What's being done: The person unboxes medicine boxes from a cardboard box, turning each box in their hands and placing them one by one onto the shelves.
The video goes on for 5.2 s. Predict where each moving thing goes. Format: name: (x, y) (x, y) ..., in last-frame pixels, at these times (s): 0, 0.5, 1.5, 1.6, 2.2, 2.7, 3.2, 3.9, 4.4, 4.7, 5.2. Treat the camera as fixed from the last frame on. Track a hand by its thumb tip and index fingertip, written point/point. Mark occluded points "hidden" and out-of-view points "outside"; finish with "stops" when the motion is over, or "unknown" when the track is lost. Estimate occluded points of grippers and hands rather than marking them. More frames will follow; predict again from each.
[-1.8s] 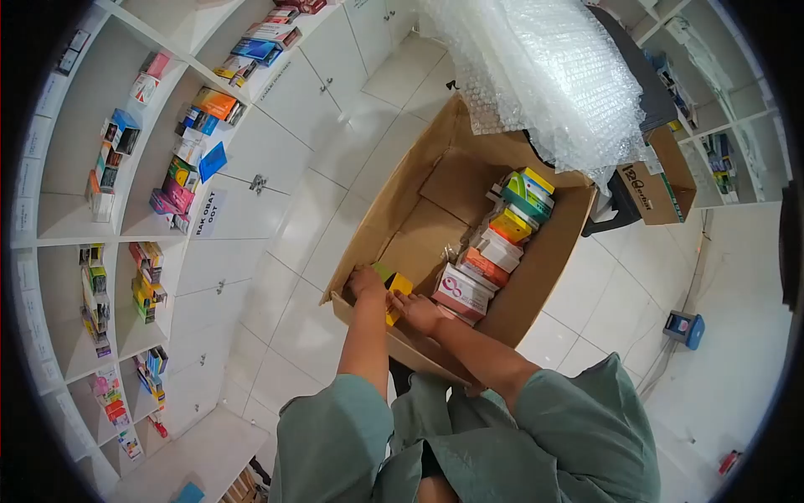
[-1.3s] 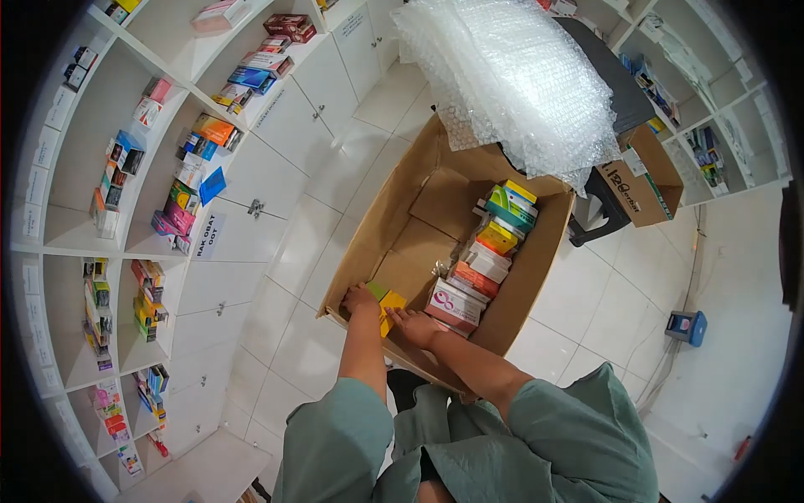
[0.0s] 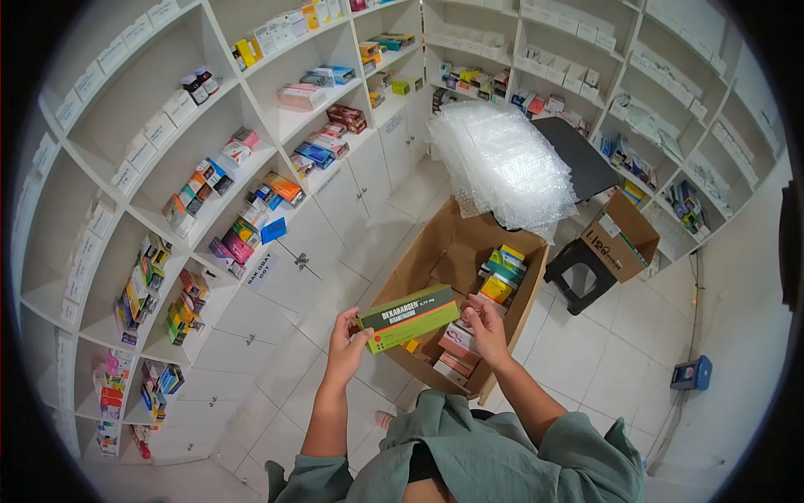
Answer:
green Dexaharsen medicine box: (408, 318) (378, 360) (364, 381) (364, 383) (364, 391) (371, 393) (395, 396) (388, 402) (390, 390) (386, 388) (372, 391)
left hand: (369, 330)/(359, 310) (323, 372)/(312, 341) (328, 386)/(303, 351) (331, 388)/(303, 353) (347, 396)/(304, 353) (355, 397)/(316, 355) (371, 398)/(351, 365) (359, 426)/(384, 397) (343, 434)/(363, 390) (347, 415)/(354, 382) (316, 415)/(344, 387)
right hand: (467, 312)/(467, 298) (428, 362)/(431, 327) (415, 396)/(427, 358) (415, 400)/(427, 361) (410, 415)/(435, 368) (407, 425)/(433, 377) (400, 433)/(428, 398) (389, 434)/(397, 422) (375, 450)/(353, 434) (374, 451)/(351, 438) (384, 443)/(369, 438)

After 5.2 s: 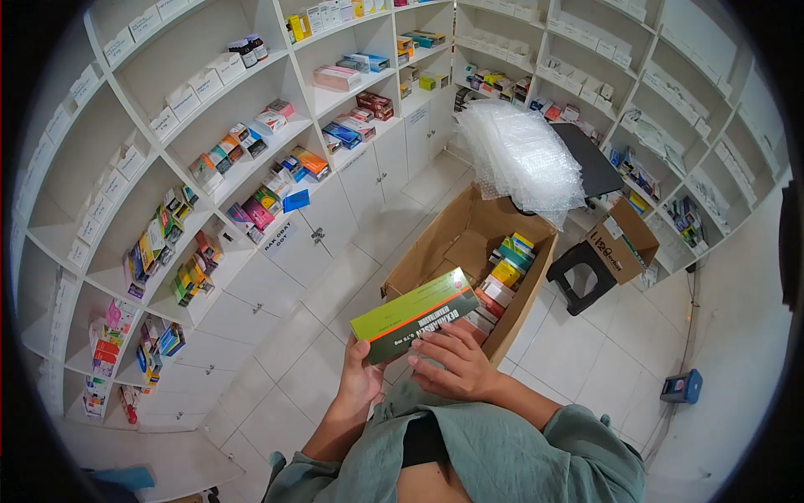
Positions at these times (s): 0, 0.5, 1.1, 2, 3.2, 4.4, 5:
green Dexaharsen medicine box: (415, 317) (406, 316) (394, 324) (296, 356) (230, 302) (301, 157) (307, 120)
left hand: (357, 340)/(382, 320) (345, 335)/(372, 313) (330, 342)/(357, 313) (240, 367)/(264, 350) (196, 306)/(213, 296) (288, 156)/(295, 159) (289, 125)/(301, 128)
right hand: (419, 374)/(413, 359) (442, 344)/(446, 319) (438, 335)/(446, 273) (326, 348)/(334, 316) (248, 301)/(252, 297) (303, 170)/(317, 167) (306, 128)/(317, 129)

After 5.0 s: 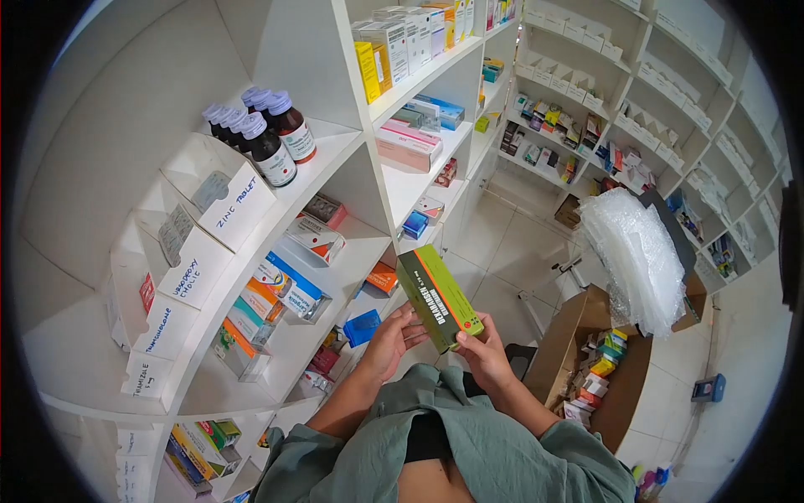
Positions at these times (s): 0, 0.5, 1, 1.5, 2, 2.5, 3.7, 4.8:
green Dexaharsen medicine box: (438, 297) (433, 243) (422, 186) (395, 196) (381, 188) (373, 192) (367, 189) (365, 190)
left hand: (408, 313)/(419, 300) (402, 298)/(415, 289) (436, 234)/(424, 226) (429, 225)/(411, 223) (440, 224)/(411, 210) (420, 218)/(397, 195) (403, 204)/(382, 190) (393, 201)/(374, 188)
right hand: (460, 333)/(465, 316) (456, 268)/(459, 259) (441, 201)/(442, 198) (418, 209)/(416, 202) (406, 204)/(397, 191) (405, 207)/(387, 188) (409, 210)/(386, 188) (400, 211)/(380, 188)

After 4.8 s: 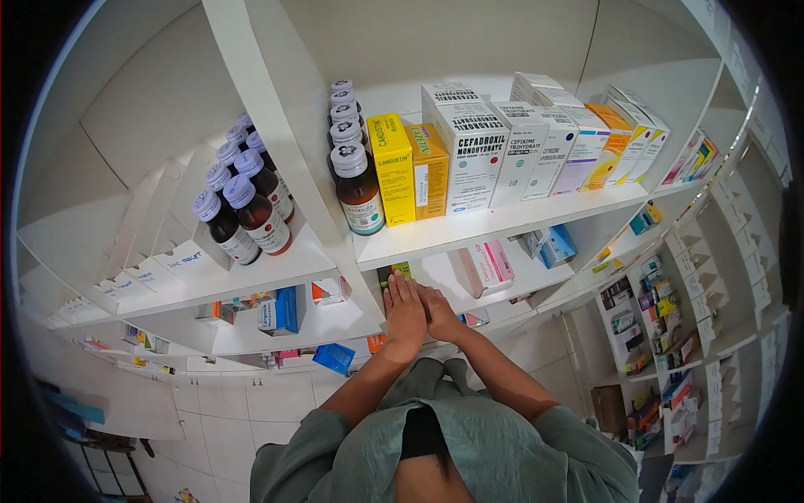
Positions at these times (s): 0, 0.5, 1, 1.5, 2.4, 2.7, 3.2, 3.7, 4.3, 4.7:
left hand: (414, 304)/(406, 278) (416, 305)/(406, 278) (423, 321)/(414, 286) (416, 372)/(417, 332) (339, 417)/(355, 391) (315, 436)/(334, 417) (319, 473)/(342, 462) outside outside outside
right hand: (411, 319)/(413, 281) (412, 318)/(413, 281) (424, 322)/(425, 289) (442, 360)/(443, 336) (376, 428)/(391, 415) (344, 458)/(360, 448) (347, 495)/(364, 490) outside outside outside

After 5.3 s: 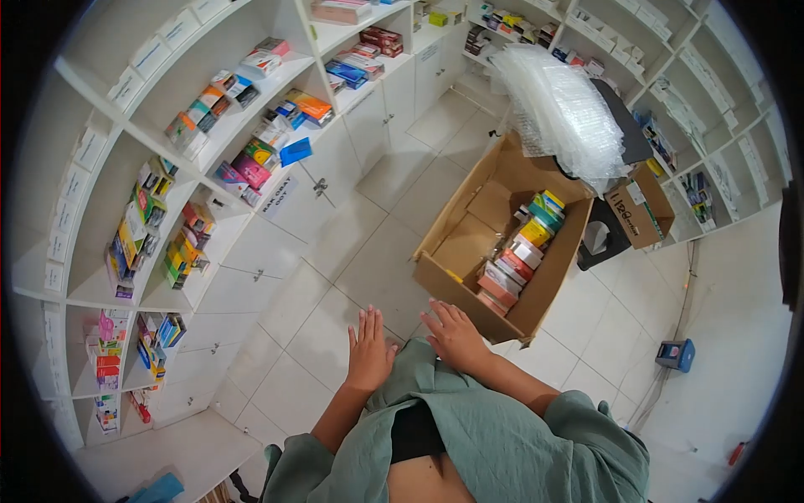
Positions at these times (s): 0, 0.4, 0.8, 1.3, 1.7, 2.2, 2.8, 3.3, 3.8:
yellow Dexaharsen medicine box: (454, 277) (454, 277) (454, 277) (454, 277) (455, 276) (447, 284) (462, 273) (482, 269) (517, 275)
left hand: (394, 349)/(376, 314) (485, 321)/(473, 285) (496, 303)/(478, 276) (484, 266)/(470, 246) (464, 262)/(451, 263) (462, 265)/(449, 277) (480, 248)/(471, 267) (486, 251)/(484, 256) (491, 263)/(475, 256)
right hand: (431, 340)/(424, 316) (506, 317)/(502, 294) (540, 290)/(536, 272) (517, 267)/(513, 250) (480, 279)/(477, 262) (455, 277)/(452, 282) (468, 270)/(480, 267) (502, 268)/(503, 262) (567, 278)/(553, 260)

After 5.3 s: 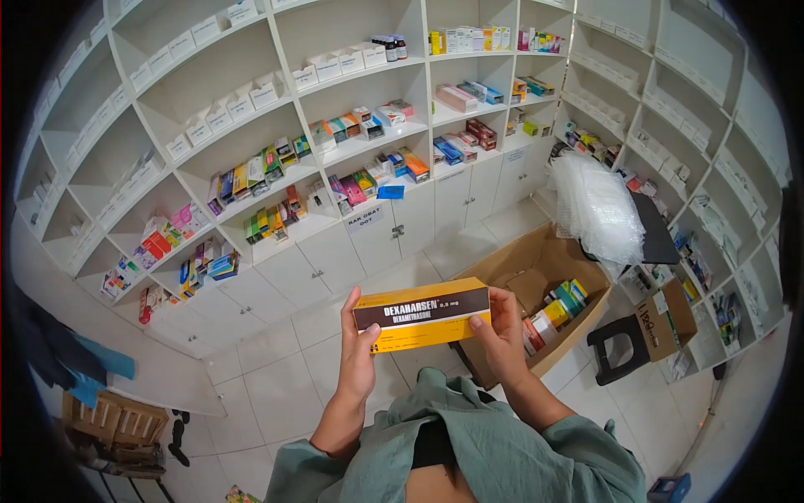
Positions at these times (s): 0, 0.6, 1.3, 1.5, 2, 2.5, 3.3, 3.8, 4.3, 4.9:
yellow Dexaharsen medicine box: (422, 316) (389, 314) (400, 318) (405, 320) (415, 325) (419, 331) (418, 331) (412, 332) (411, 331) (404, 331)
left hand: (375, 326)/(359, 289) (353, 329)/(334, 296) (362, 334)/(342, 301) (366, 336)/(346, 302) (375, 340)/(354, 304) (378, 344)/(356, 306) (378, 344)/(360, 308) (372, 345)/(355, 310) (372, 343)/(355, 308) (360, 342)/(345, 309)
right hand: (471, 317)/(482, 291) (417, 336)/(425, 296) (407, 353)/(410, 315) (408, 355)/(409, 317) (417, 360)/(411, 326) (422, 363)/(407, 338) (426, 359)/(411, 345) (429, 357)/(414, 344) (427, 360)/(425, 345) (435, 355)/(458, 305)

